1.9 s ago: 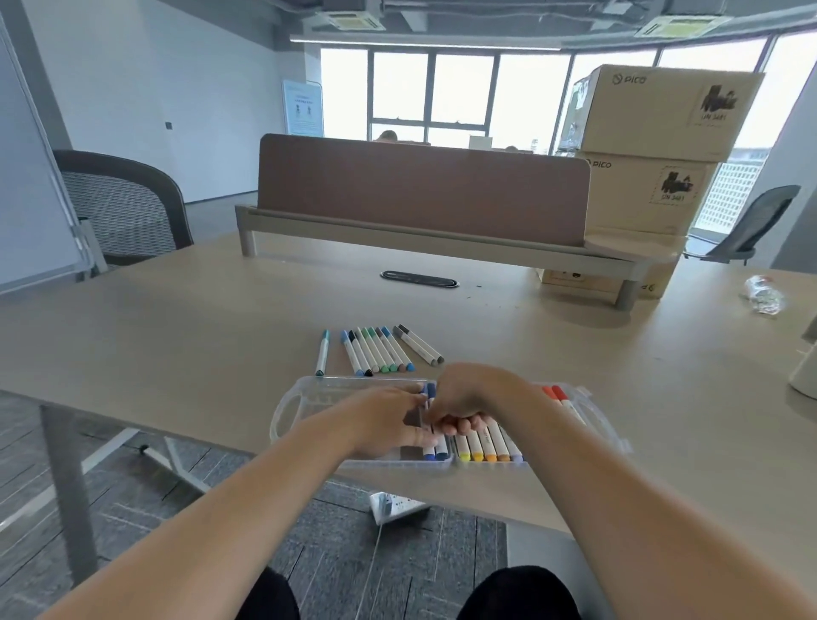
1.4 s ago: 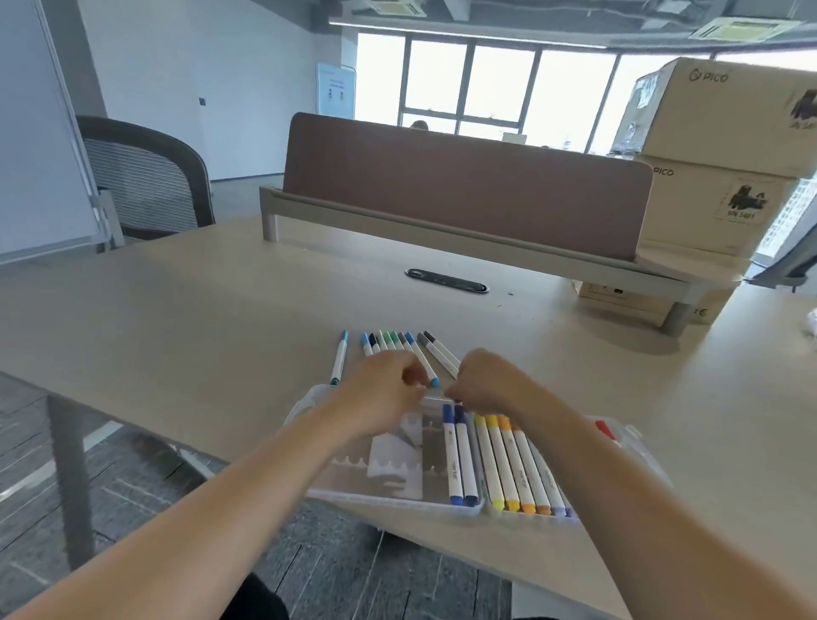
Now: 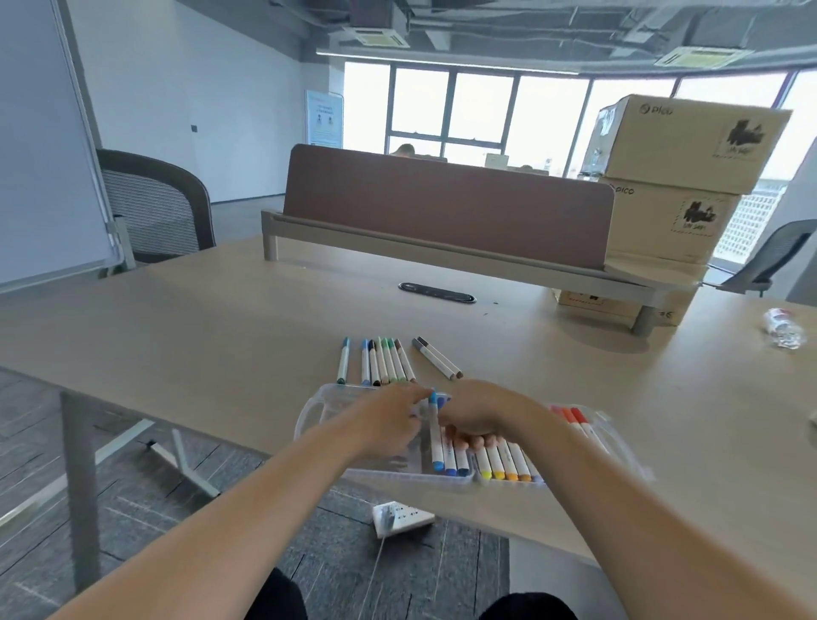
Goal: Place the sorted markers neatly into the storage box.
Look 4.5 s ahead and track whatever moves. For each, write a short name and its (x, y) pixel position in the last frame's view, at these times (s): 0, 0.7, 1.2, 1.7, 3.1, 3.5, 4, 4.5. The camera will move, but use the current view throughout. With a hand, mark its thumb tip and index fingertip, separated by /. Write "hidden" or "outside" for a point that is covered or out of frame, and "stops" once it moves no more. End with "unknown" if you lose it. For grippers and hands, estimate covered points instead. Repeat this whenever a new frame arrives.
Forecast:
light blue-capped marker: (365, 362) (365, 362) (365, 362) (363, 362) (426, 437) (424, 435) (424, 443) (424, 443)
left hand: (422, 413)/(428, 384) (439, 441)/(441, 412) (350, 342)/(355, 347) (338, 342)/(340, 348) (429, 447)/(435, 415) (413, 403)/(413, 388) (373, 334)/(381, 343) (375, 335)/(379, 345)
right hand: (446, 415)/(455, 440) (437, 423)/(455, 435) (378, 363)/(387, 363) (366, 364)/(370, 361) (428, 425)/(443, 438) (425, 409)/(440, 421) (406, 358)/(410, 358) (406, 351)/(414, 352)

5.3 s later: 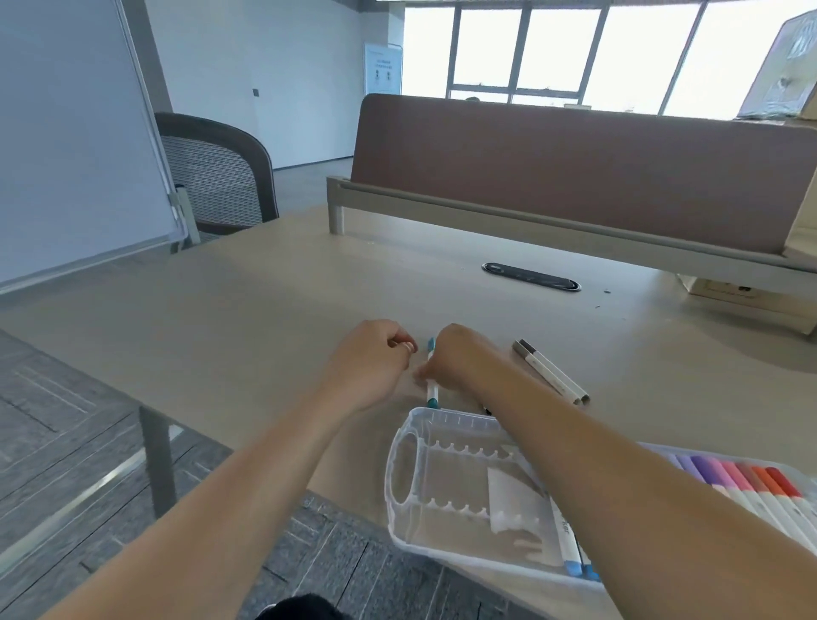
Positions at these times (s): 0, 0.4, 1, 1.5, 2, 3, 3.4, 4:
teal-capped marker: (431, 373) (462, 368) (536, 488) (533, 489) (533, 499) stops
green-capped marker: (507, 378) (507, 378) (507, 378) (507, 378) (507, 378) (503, 373) (523, 441) (525, 491)
left hand: (404, 344)/(418, 351) (425, 357)/(436, 368) (539, 481)/(545, 428) (581, 533)/(558, 475) (510, 381)/(513, 390) (468, 349)/(475, 360) (489, 423)/(499, 409) (552, 528)/(529, 457)
right hand: (417, 373)/(441, 370) (460, 363)/(473, 366) (553, 482)/(571, 519) (555, 482)/(580, 519) (534, 390)/(545, 394) (505, 364)/(509, 368) (528, 431)/(543, 459) (531, 476)/(567, 508)

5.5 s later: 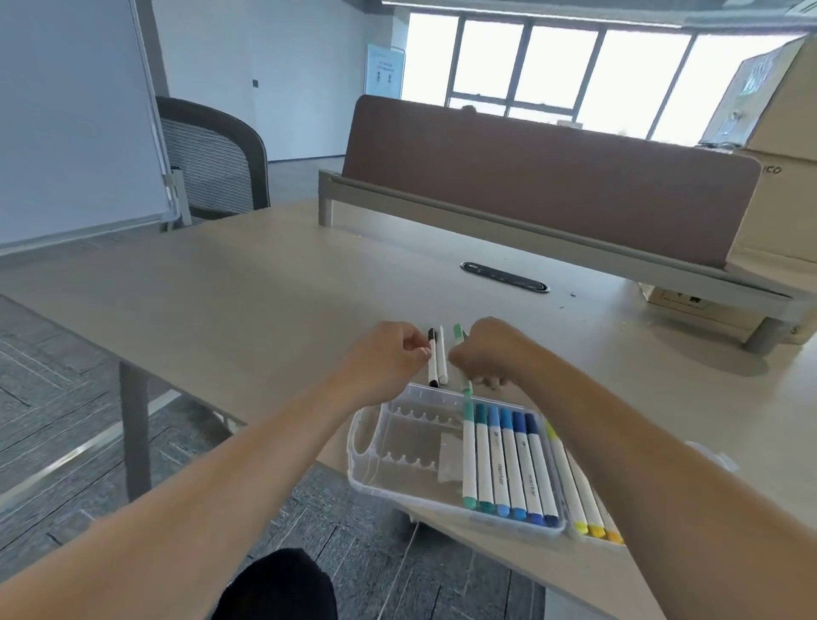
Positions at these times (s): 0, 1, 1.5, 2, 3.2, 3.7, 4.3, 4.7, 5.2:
light green-capped marker: (463, 362) (457, 443) (457, 453) (457, 450) (455, 457) stops
dark brown-capped marker: (514, 356) (514, 356) (514, 356) (514, 356) (514, 356) (523, 347) (449, 440) (443, 451) (440, 452)
left hand: (427, 347)/(432, 349) (472, 459)/(474, 394) (473, 466)/(472, 399) (480, 473)/(467, 427) (498, 337)/(497, 344) (501, 337)/(502, 343) (418, 396)/(439, 391) (461, 463)/(455, 419) (453, 382)/(455, 382)
right hand: (463, 359)/(474, 381) (464, 427)/(492, 464) (455, 426)/(491, 462) (461, 433)/(488, 467) (525, 346)/(525, 346) (522, 341)/(527, 346) (447, 419)/(464, 445) (444, 439)/(474, 462) (469, 398)/(486, 411)

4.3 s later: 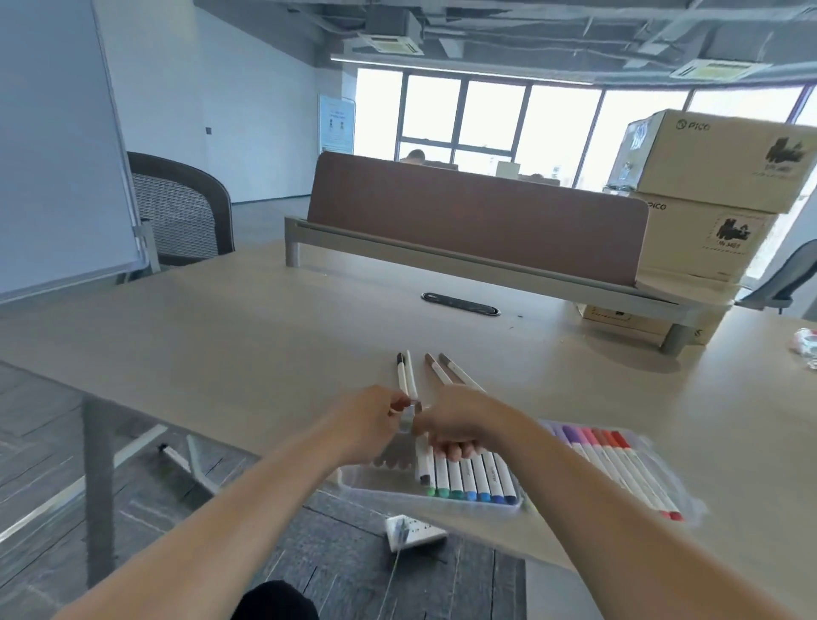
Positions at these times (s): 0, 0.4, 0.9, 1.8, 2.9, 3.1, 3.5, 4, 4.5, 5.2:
dark brown-capped marker: (421, 444) (417, 454) stops
light brown-capped marker: (439, 371) (439, 371) (439, 371) (430, 384) (403, 453) stops
gray-capped marker: (461, 372) (461, 372) (461, 372) (461, 372) (461, 372) (461, 372) (461, 372) (450, 358) (435, 376) (395, 449)
left hand: (392, 409)/(410, 404) (433, 461)/(425, 428) (421, 395)/(423, 395) (401, 367)/(408, 374) (420, 457)/(419, 442) (415, 417)/(414, 409) (424, 368)/(427, 371) (426, 350)/(430, 354) (415, 358)/(422, 359) (402, 457)/(403, 440)
right hand: (418, 426)/(434, 444) (417, 444)/(444, 458) (436, 409)/(451, 418) (429, 376)/(441, 391) (409, 442)/(430, 455) (411, 421)/(428, 446) (442, 383)/(453, 384) (465, 364)/(468, 368) (436, 371)/(448, 380) (401, 441)/(417, 455)

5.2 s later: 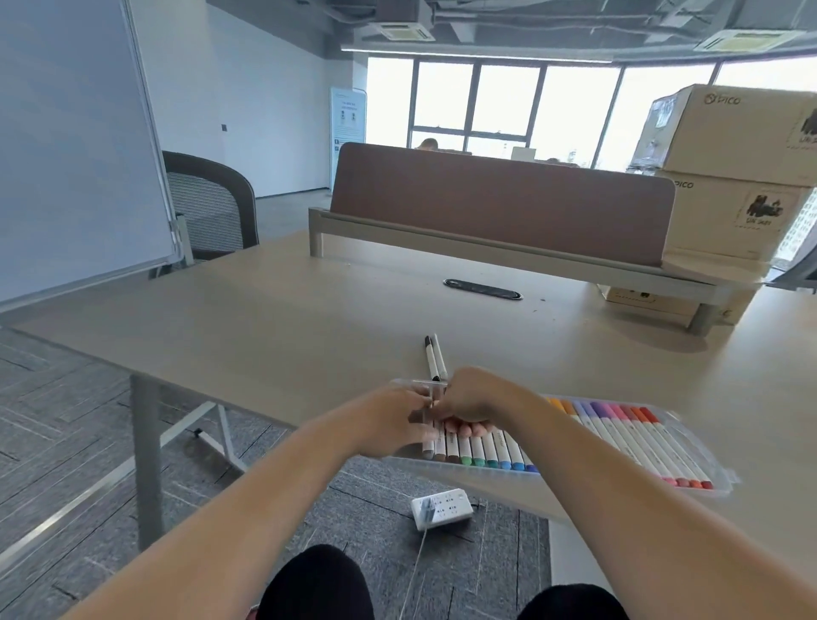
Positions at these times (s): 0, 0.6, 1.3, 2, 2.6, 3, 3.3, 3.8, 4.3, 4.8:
white-capped marker: (439, 357) (439, 357) (446, 355) (414, 426) stops
black-capped marker: (431, 358) (431, 358) (431, 358) (431, 358) (431, 358) (431, 358) (430, 358) (423, 363) (404, 422) (403, 426)
left hand: (438, 430)/(437, 415) (425, 366)/(427, 362) (425, 341)/(434, 344) (406, 399)/(418, 385) (423, 425)/(420, 419) (407, 364)/(413, 359) (412, 350)/(418, 347) (398, 360)/(406, 350) (398, 402)/(412, 376) (412, 418)/(413, 387)
right hand: (436, 416)/(453, 427) (441, 390)/(457, 401) (452, 356)/(457, 362) (412, 401)/(438, 426) (425, 416)/(444, 424) (430, 383)/(443, 393) (420, 362)/(446, 364) (425, 360)/(434, 373) (410, 402)/(425, 424) (415, 416)/(430, 427)

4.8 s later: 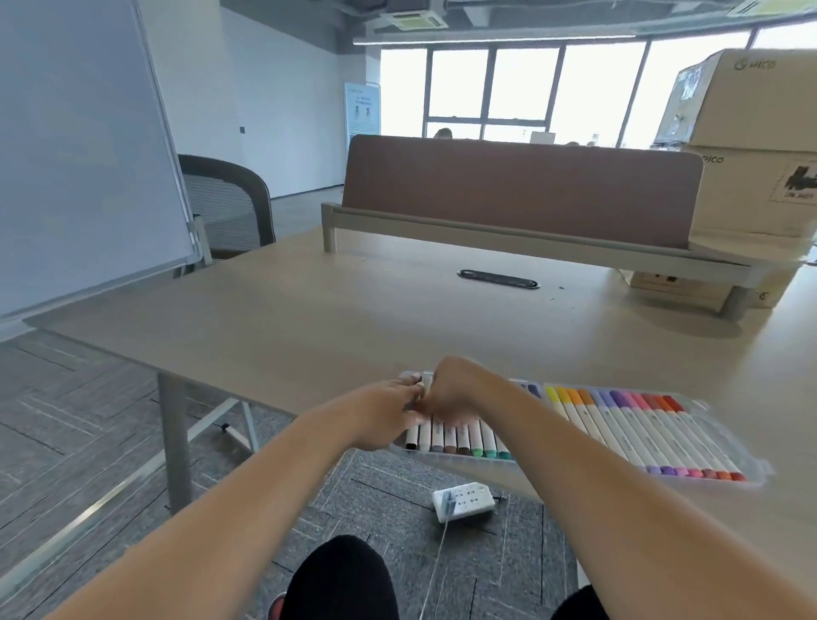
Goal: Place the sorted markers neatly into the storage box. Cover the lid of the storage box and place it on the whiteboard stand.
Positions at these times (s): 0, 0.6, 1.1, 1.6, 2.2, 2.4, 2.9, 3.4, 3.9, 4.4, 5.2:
clear plastic marker case: (549, 428) (549, 428) (540, 428) (578, 438) (504, 400) (479, 413) (473, 423) (437, 325) (425, 322) stops
left hand: (423, 408)/(424, 378) (603, 426)/(588, 394) (708, 459)/(639, 401) (742, 386)/(714, 393) (476, 292)/(467, 317) (418, 354)/(400, 366) (397, 388)/(384, 394) (445, 224)/(433, 228) (409, 239)/(393, 254) (392, 240)/(399, 257) (385, 228)/(396, 256)
right hand: (426, 407)/(441, 418) (607, 408)/(622, 425) (743, 443)/(727, 424) (761, 339)/(764, 366) (490, 275)/(492, 320) (446, 316)/(463, 347) (431, 354)/(432, 370) (460, 227)/(464, 232) (453, 245)/(462, 261) (462, 243)/(461, 263) (476, 233)/(469, 269)

